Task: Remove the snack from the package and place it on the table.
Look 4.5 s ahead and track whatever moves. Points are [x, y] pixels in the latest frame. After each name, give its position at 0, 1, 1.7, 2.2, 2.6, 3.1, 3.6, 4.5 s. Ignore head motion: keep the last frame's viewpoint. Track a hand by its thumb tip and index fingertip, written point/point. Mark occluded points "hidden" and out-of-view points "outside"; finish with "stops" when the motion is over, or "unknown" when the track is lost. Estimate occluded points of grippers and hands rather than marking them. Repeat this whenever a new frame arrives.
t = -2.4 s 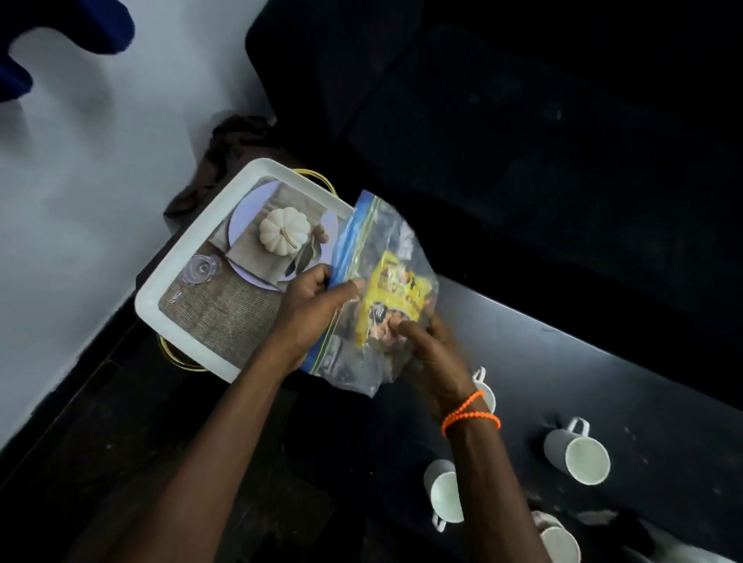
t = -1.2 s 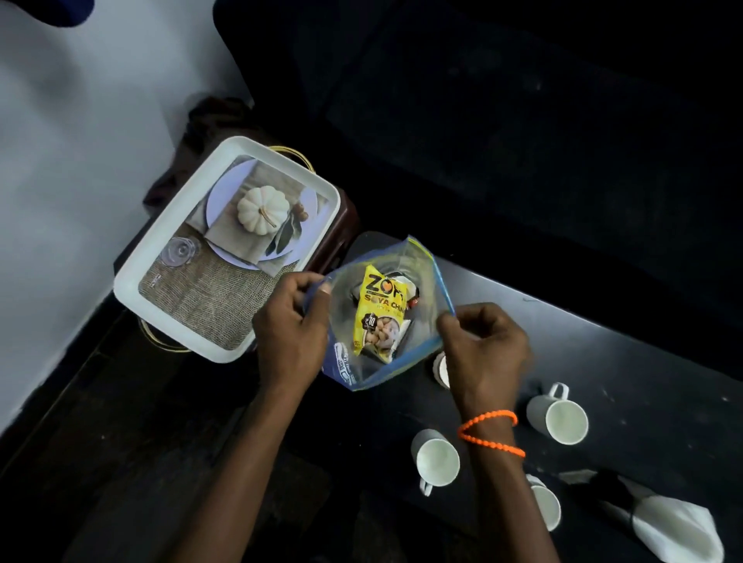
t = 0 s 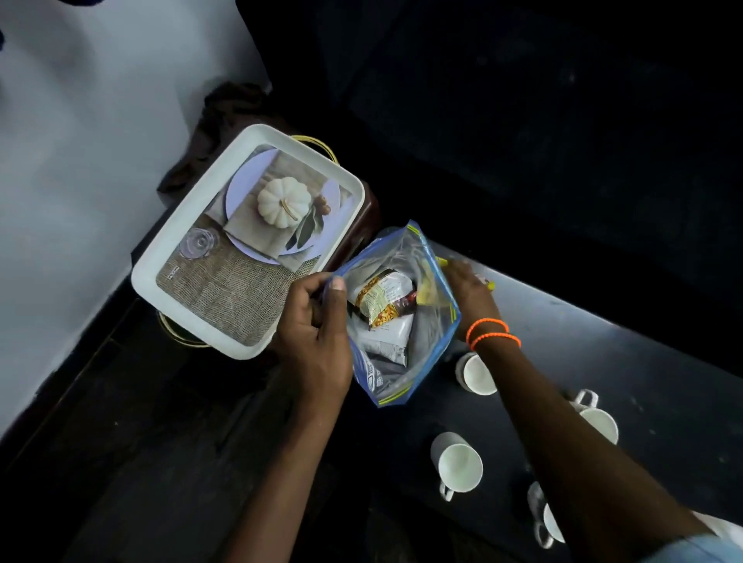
clear zip bag with blue seal: [392, 316] [405, 325] [357, 304] [372, 305] [398, 305] [341, 302] [350, 302] [356, 326]
yellow soya chunks packet: [450, 279] [435, 299] stops
brown mixture snack packet: [384, 297] hidden [474, 249] [461, 277] [459, 288] stops
green and white snack packet: [385, 338] hidden [373, 323] [371, 324] [357, 313] [338, 299] [437, 271] [421, 278]
left hand: [334, 282]/[337, 282] [348, 289]/[355, 294] [296, 273]/[309, 287] [313, 277]/[323, 285] [337, 289]/[346, 297] [295, 280]/[304, 290] [292, 284]/[300, 291] [354, 270]/[364, 290]
right hand: [441, 303]/[445, 267] [370, 295]/[369, 294] [479, 282]/[467, 250] [454, 278]/[468, 259] [369, 312]/[371, 301] [312, 307]/[343, 276] [432, 281]/[456, 249] [351, 367]/[358, 273]

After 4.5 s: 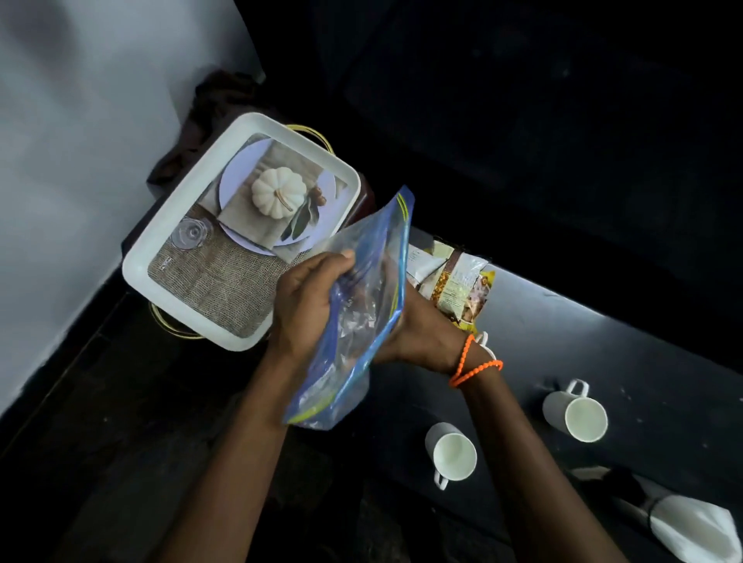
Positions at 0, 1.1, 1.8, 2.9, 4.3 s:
clear zip bag with blue seal: [354, 313] [575, 343] outside hidden hidden
brown mixture snack packet: [455, 282] [455, 282] [455, 282] [455, 282] [502, 280]
green and white snack packet: [420, 266] [420, 266] [420, 266] [420, 266] [393, 272]
left hand: [352, 258]/[363, 277] [547, 302]/[571, 299] outside outside [410, 286]/[405, 266]
right hand: [349, 355]/[356, 262] [643, 344]/[633, 321] outside outside [503, 292]/[514, 286]

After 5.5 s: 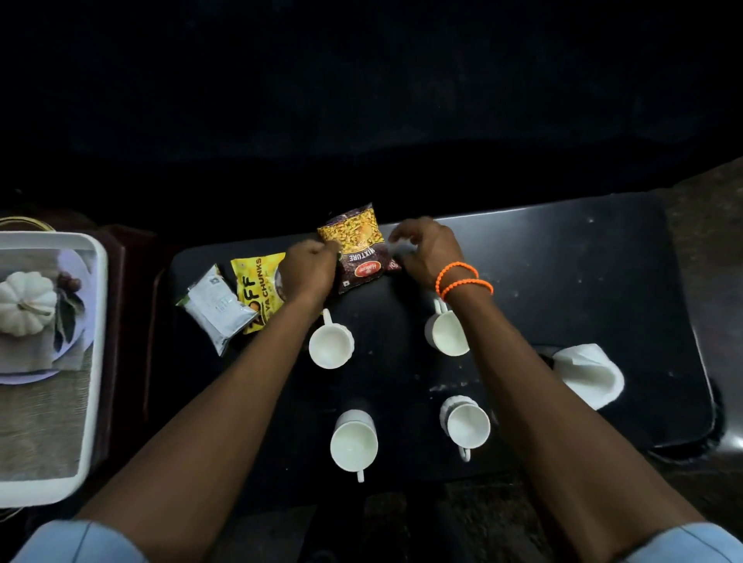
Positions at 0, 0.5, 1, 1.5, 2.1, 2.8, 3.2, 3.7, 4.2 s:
yellow soya chunks packet: [262, 290] [262, 290] [292, 280] [278, 279] stops
brown mixture snack packet: [358, 247] [370, 266] [360, 264] [375, 272] [375, 272] [375, 272] [375, 272] [378, 270] [384, 267]
green and white snack packet: [217, 308] [217, 308] [217, 308] [217, 308] [219, 299] [221, 288] [395, 201] [457, 242] [448, 255]
left hand: [338, 241]/[336, 257] [373, 286]/[353, 244] [295, 261]/[290, 240] [277, 280]/[243, 267] [264, 292]/[245, 259] [178, 298]/[169, 285] [359, 242]/[351, 211] [395, 263]/[394, 231] [391, 290]/[394, 240]
right hand: [401, 252]/[394, 242] [378, 280]/[375, 256] [346, 266]/[341, 241] [291, 270]/[288, 253] [289, 292]/[278, 264] [218, 319]/[226, 299] [387, 240]/[406, 201] [470, 264]/[475, 233] [457, 288]/[458, 237]

